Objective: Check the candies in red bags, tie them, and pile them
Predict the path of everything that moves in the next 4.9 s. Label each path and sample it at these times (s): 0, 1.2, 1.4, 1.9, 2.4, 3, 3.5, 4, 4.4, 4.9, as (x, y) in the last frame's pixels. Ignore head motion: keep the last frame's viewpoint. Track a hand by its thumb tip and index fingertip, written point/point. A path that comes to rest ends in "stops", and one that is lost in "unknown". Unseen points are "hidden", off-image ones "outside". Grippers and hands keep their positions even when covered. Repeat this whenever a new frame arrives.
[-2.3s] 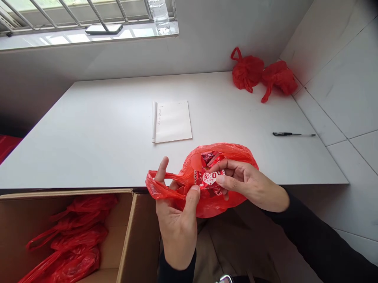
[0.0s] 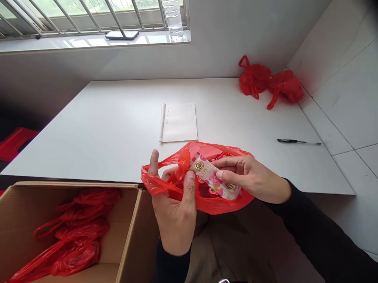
red plastic bag of candies: (200, 179) (197, 178) (197, 178) (204, 176) (206, 175) (202, 173) (201, 173) (201, 173) (203, 172) (204, 171)
pink and cream candy packet: (214, 177) (215, 167) (215, 167) (214, 182) (215, 183) (214, 180) (214, 180) (217, 181) hidden hidden
small dark red candy: hidden hidden hidden (214, 162) (211, 160) (210, 161) (209, 163) (208, 166) (208, 170) (210, 172)
left hand: (194, 172)/(154, 152) (190, 181)/(149, 153) (188, 185)/(151, 154) (198, 189)/(154, 159) (201, 187)/(162, 158) (198, 188)/(158, 157) (197, 186)/(158, 157) (195, 186)/(160, 157) (197, 184)/(157, 155) (198, 184)/(158, 156)
right hand: (215, 173)/(204, 171) (220, 163)/(210, 154) (221, 163)/(211, 154) (229, 166)/(222, 158) (229, 158)/(226, 157) (214, 158)/(215, 158) (209, 163)/(212, 161) unknown

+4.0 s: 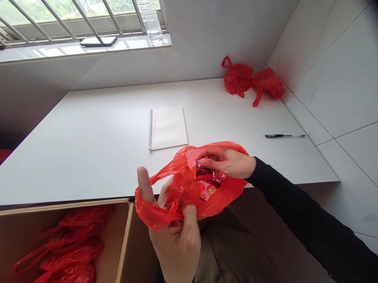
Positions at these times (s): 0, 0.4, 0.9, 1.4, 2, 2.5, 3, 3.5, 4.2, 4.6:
red plastic bag of candies: (191, 184) (192, 183) (194, 180) (195, 180) (193, 181) (202, 184) (198, 183) (196, 184) stops
pink and cream candy packet: (207, 190) hidden hidden hidden (209, 187) (214, 190) (210, 190) (209, 190) (207, 196) (205, 198)
small dark red candy: (201, 172) (200, 177) (201, 179) (202, 178) (193, 167) (202, 167) (200, 166) (198, 166) (196, 168) (195, 168)
red candy packet with white dots: hidden hidden hidden hidden hidden hidden (215, 157) (214, 163) (213, 170) (215, 167)
left hand: (187, 197)/(142, 174) (189, 195)/(139, 172) (190, 194)/(141, 173) (190, 196)/(146, 173) (187, 197)/(142, 175) (200, 198)/(156, 173) (194, 199)/(147, 172) (190, 198)/(143, 173) (192, 199)/(148, 173) (191, 198)/(153, 179)

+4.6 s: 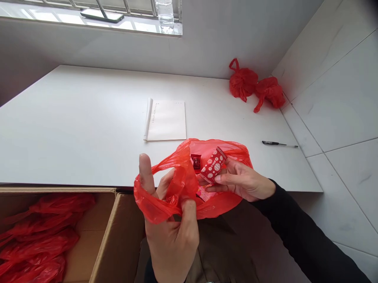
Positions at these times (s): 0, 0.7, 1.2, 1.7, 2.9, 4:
red plastic bag of candies: (193, 179) (192, 180) (192, 180) (190, 180) (189, 179) (197, 188)
red candy packet with white dots: (214, 165) (214, 164) (208, 168) (232, 166) (235, 165) hidden
left hand: (186, 193)/(153, 166) (186, 194)/(147, 166) (184, 193)/(174, 165) (184, 194)/(151, 166) (185, 192)/(151, 161) unknown
right hand: (215, 179)/(205, 162) (213, 177)/(204, 175) (216, 163)/(208, 164) (221, 168)/(211, 163) (222, 167)/(216, 161) (227, 184)/(224, 176)

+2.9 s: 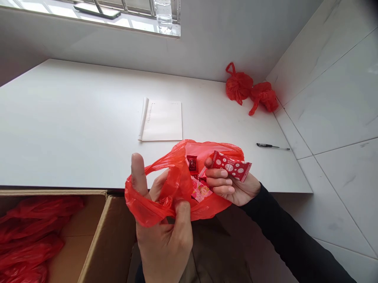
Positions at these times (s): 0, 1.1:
red plastic bag of candies: (184, 181) (193, 190)
right hand: (218, 168)/(211, 162) (222, 186)/(220, 178)

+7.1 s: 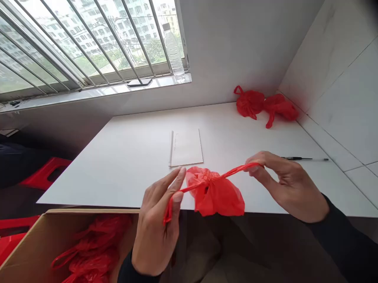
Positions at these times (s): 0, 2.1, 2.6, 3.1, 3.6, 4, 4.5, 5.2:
red plastic bag of candies: (216, 194) hidden hidden hidden hidden hidden (133, 269) (133, 269)
red plastic bag of candies: (250, 104) (250, 104) (245, 100) (233, 153) (224, 184) (226, 189) (227, 189) (225, 205)
right hand: (248, 171)/(247, 180) (220, 183)/(216, 179) (234, 111)/(239, 103) (234, 155)/(231, 150) (255, 171)/(249, 170) (251, 168)/(250, 171) (239, 191)/(226, 188) (238, 199)/(231, 190)

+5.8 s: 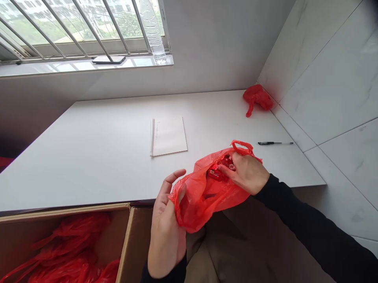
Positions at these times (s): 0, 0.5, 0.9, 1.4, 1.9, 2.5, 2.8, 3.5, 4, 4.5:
red plastic bag of candies: (210, 187) (210, 187) (209, 186) (208, 187) (207, 185) (208, 184) (206, 184) (199, 184) (199, 185) (206, 182)
right hand: (222, 165)/(232, 167) (227, 162)/(226, 162) (223, 172)/(222, 168) (220, 179)/(217, 171) (222, 177)/(219, 175) (221, 179)/(221, 180) (217, 181)/(214, 176) (217, 176)/(214, 166) (215, 182)/(212, 169) (222, 173)/(209, 170)

